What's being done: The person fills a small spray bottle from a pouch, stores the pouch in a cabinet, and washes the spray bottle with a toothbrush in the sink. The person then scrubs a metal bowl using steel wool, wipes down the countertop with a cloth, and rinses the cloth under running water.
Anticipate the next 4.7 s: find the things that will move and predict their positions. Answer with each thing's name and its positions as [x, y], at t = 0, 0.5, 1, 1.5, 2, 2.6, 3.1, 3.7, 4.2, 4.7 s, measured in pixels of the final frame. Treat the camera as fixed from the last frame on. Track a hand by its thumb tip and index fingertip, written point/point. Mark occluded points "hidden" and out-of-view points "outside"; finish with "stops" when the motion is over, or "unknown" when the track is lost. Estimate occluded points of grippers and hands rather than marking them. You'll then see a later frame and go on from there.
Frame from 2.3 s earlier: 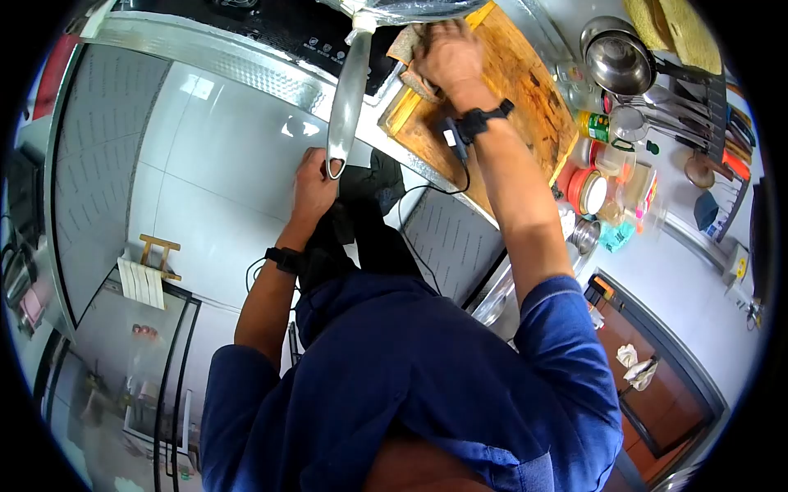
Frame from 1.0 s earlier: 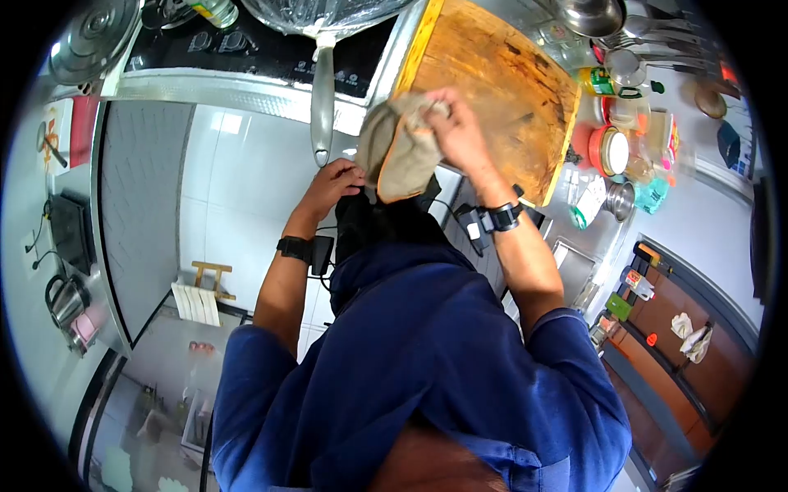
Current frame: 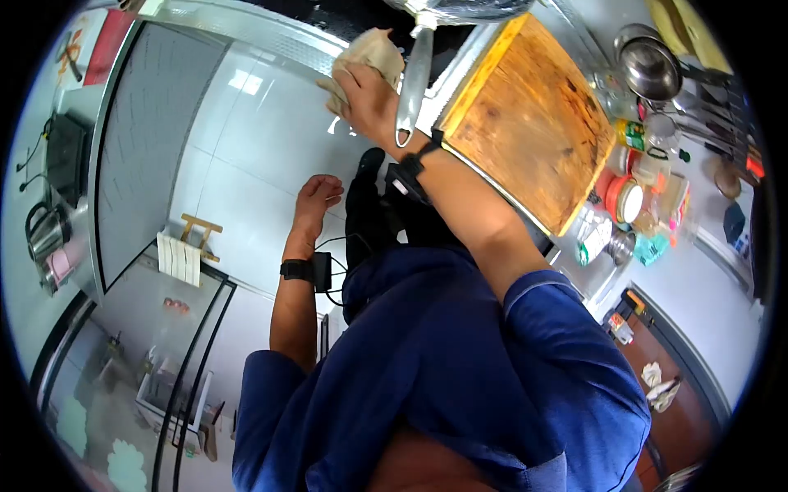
beige cleaning cloth: [367, 64] [388, 154] [446, 203] [552, 280] [537, 317] [546, 308] [572, 269] [583, 240] stops
small clear spray bottle: [581, 246] [581, 246] [581, 246] [581, 246] [581, 246] [596, 226] [590, 236] [590, 183] [581, 178] [584, 184]
white and green baking soda pouch: [595, 236] [595, 236] [595, 236] [595, 236] [595, 236] [595, 236] [595, 236] [595, 236] [591, 240] [598, 256]
left hand: [331, 180]/[337, 180] [344, 152]/[352, 157] [442, 163]/[457, 173] [562, 268]/[558, 263] [595, 242]/[584, 237] [595, 238]/[589, 226] [597, 230]/[598, 221] [588, 185]/[589, 172] [575, 184]/[577, 169] [561, 179]/[562, 162]
right hand: [341, 96]/[340, 73] [382, 147]/[385, 130] [468, 208]/[465, 180] [561, 292]/[560, 272] [542, 322]/[542, 312] [551, 312]/[550, 308] [576, 274]/[579, 270] [601, 238]/[604, 238] [595, 248]/[592, 260] [602, 267]/[598, 263]

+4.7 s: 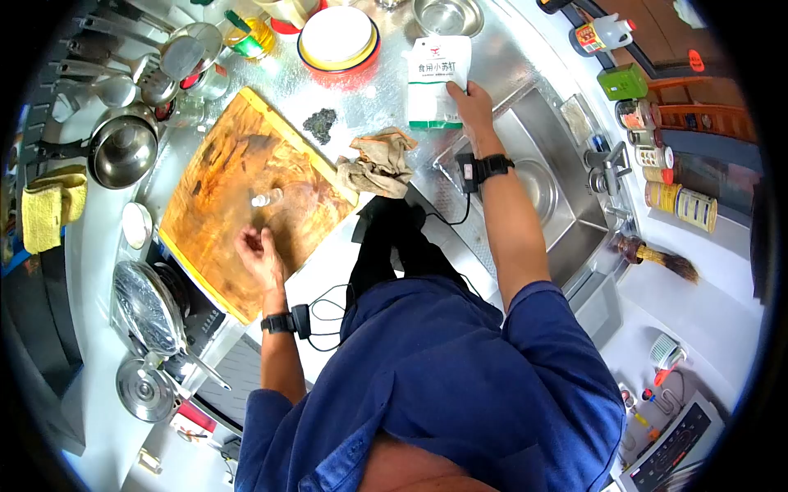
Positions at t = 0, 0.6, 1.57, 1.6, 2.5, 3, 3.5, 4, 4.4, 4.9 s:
white and green baking soda pouch: [437, 81] [370, 156] [335, 242] [334, 241] [409, 267] [396, 284] [404, 254] [404, 245] [396, 247] [371, 257]
small white screw cap: hidden hidden [340, 113] [336, 120] [383, 206] [382, 221] [399, 187] [390, 190] [374, 215] [348, 229]
left hand: [265, 230]/[251, 226] [321, 169]/[322, 140] [312, 231]/[314, 219] [314, 230]/[315, 217] [407, 243]/[404, 221] [397, 256]/[412, 228] [411, 223]/[415, 199] [414, 214]/[417, 190] [399, 227]/[400, 200] [369, 242]/[359, 231]
right hand: [448, 84]/[447, 85] [402, 163]/[389, 146] [346, 111]/[339, 107] [343, 115]/[334, 111] [404, 203]/[398, 188] [407, 217]/[386, 206] [393, 177]/[420, 168] [391, 192]/[425, 179] [378, 208]/[400, 195] [353, 234]/[367, 218]

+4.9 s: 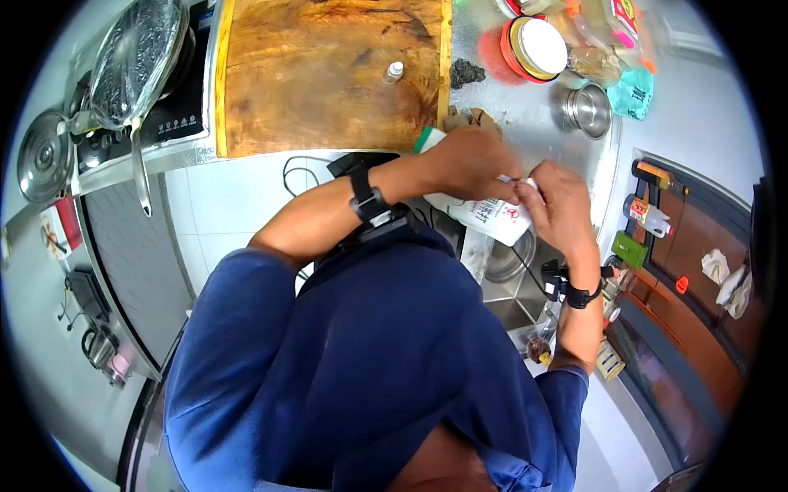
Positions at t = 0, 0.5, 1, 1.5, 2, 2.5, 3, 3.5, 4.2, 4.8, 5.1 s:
beige cleaning cloth: [474, 122] [469, 137] [438, 149] [293, 115] [299, 59] [272, 99] [301, 107] [368, 148] [370, 143] [262, 115] [268, 86]
white and green baking soda pouch: [485, 209] [400, 175] [320, 122] [282, 123] [282, 123] [282, 123] [282, 123] [298, 111] [270, 95] [258, 101] [258, 101]
small white screw cap: [529, 183] [356, 126] [279, 95] [253, 87] [253, 87] [253, 87] [253, 87] [265, 78] [317, 79] [325, 79] [325, 79]
left hand: [514, 202]/[500, 184] [367, 142]/[372, 142] [296, 95]/[290, 104] [265, 114]/[261, 109] [288, 134]/[261, 115] [287, 125]/[248, 110] [289, 129]/[258, 110] [285, 122]/[271, 113] [229, 119]/[250, 110] [273, 136]/[259, 121] [273, 133]/[260, 117]
right hand: [520, 187]/[538, 188] [474, 148]/[490, 133] [447, 159]/[454, 130] [299, 120]/[288, 101] [302, 64]/[306, 50] [279, 98]/[269, 86] [316, 120]/[308, 103] [377, 153]/[380, 135] [377, 149]/[384, 130] [274, 122]/[271, 105] [281, 87]/[281, 76]

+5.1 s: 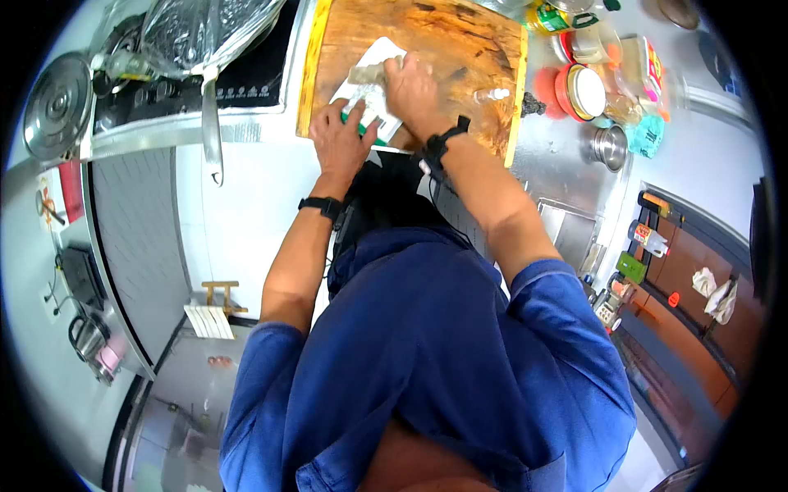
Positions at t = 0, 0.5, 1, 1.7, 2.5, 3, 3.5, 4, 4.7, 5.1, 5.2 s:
beige cleaning cloth: [367, 76] [384, 93] [371, 73] [329, 56] [417, 113] [434, 136] [405, 134] [453, 147] [451, 143] [448, 140] [451, 134]
white and green baking soda pouch: [373, 95] [373, 95] [373, 95] [373, 95] [373, 95] [373, 95] [373, 95] [373, 95] [370, 78] [418, 102] [404, 121]
small white screw cap: [431, 84] [431, 84] [431, 84] [431, 84] [431, 84] [431, 84] [431, 84] [431, 84] [427, 78] [373, 81] [348, 95]
left hand: [374, 124]/[364, 105] [373, 124]/[360, 106] [374, 123]/[362, 103] [373, 124]/[360, 104] [375, 123]/[361, 103] [376, 118]/[363, 95] [365, 129]/[400, 110] [393, 134]/[396, 127] [422, 90]/[417, 77] [388, 103]/[384, 100] [367, 119]/[369, 125]
right hand: [389, 81]/[390, 70] [407, 99]/[404, 89] [394, 81]/[398, 70] [357, 58]/[353, 44] [427, 106]/[437, 91] [436, 125]/[440, 117] [405, 119]/[420, 97] [459, 135]/[468, 128] [443, 165]/[471, 133] [441, 123]/[458, 101] [439, 116]/[455, 88]

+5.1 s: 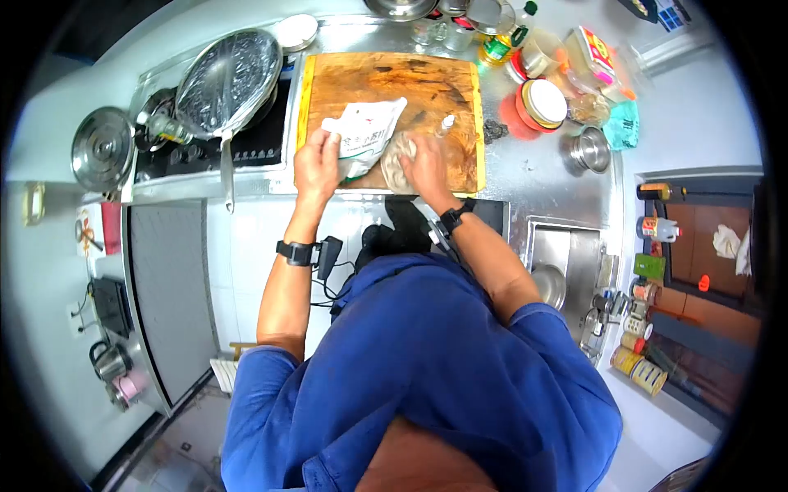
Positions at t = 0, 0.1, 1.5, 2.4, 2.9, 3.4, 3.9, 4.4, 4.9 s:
white and green baking soda pouch: [366, 135] [355, 150] [160, 322] [111, 339] [83, 335] hidden hidden hidden hidden
small white screw cap: [327, 124] [308, 134] [131, 352] [112, 377] [80, 365] hidden hidden hidden hidden
left hand: [336, 136]/[337, 136] [320, 147]/[325, 154] [138, 350]/[138, 332] [120, 353]/[115, 341] [84, 347]/[80, 339] unknown
right hand: [402, 156]/[410, 134] [398, 150]/[405, 124] [183, 340]/[182, 327] [108, 325]/[110, 321] [44, 311]/[39, 301] unknown

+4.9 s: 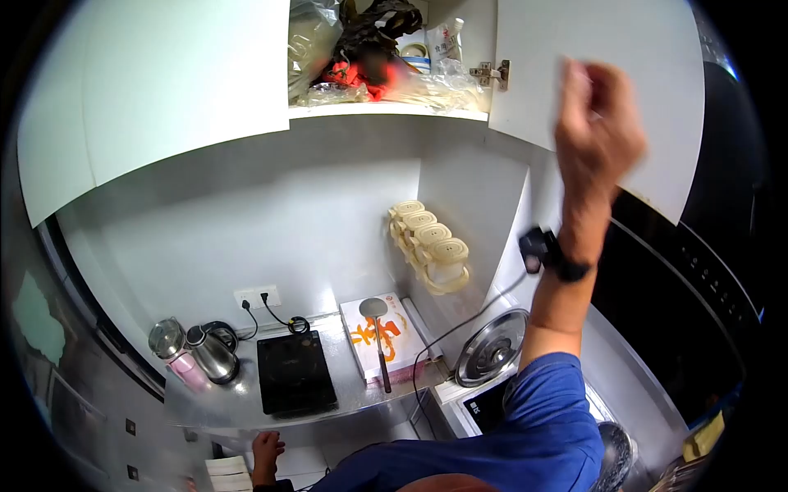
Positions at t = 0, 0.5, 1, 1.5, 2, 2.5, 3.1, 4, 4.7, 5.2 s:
white cabinet door: [616, 80] [601, 88] [472, 62] [379, 59] hidden hidden hidden hidden hidden hidden
left hand: [275, 433]/[276, 434] [271, 424]/[273, 425] [263, 436]/[266, 438] [253, 460]/[255, 462] [265, 459]/[266, 463] [338, 479]/[335, 482] outside unknown
right hand: [568, 67]/[586, 71] [660, 186]/[674, 193] [441, 165]/[482, 114] [307, 151]/[309, 105] [294, 357]/[298, 346] outside outside unknown

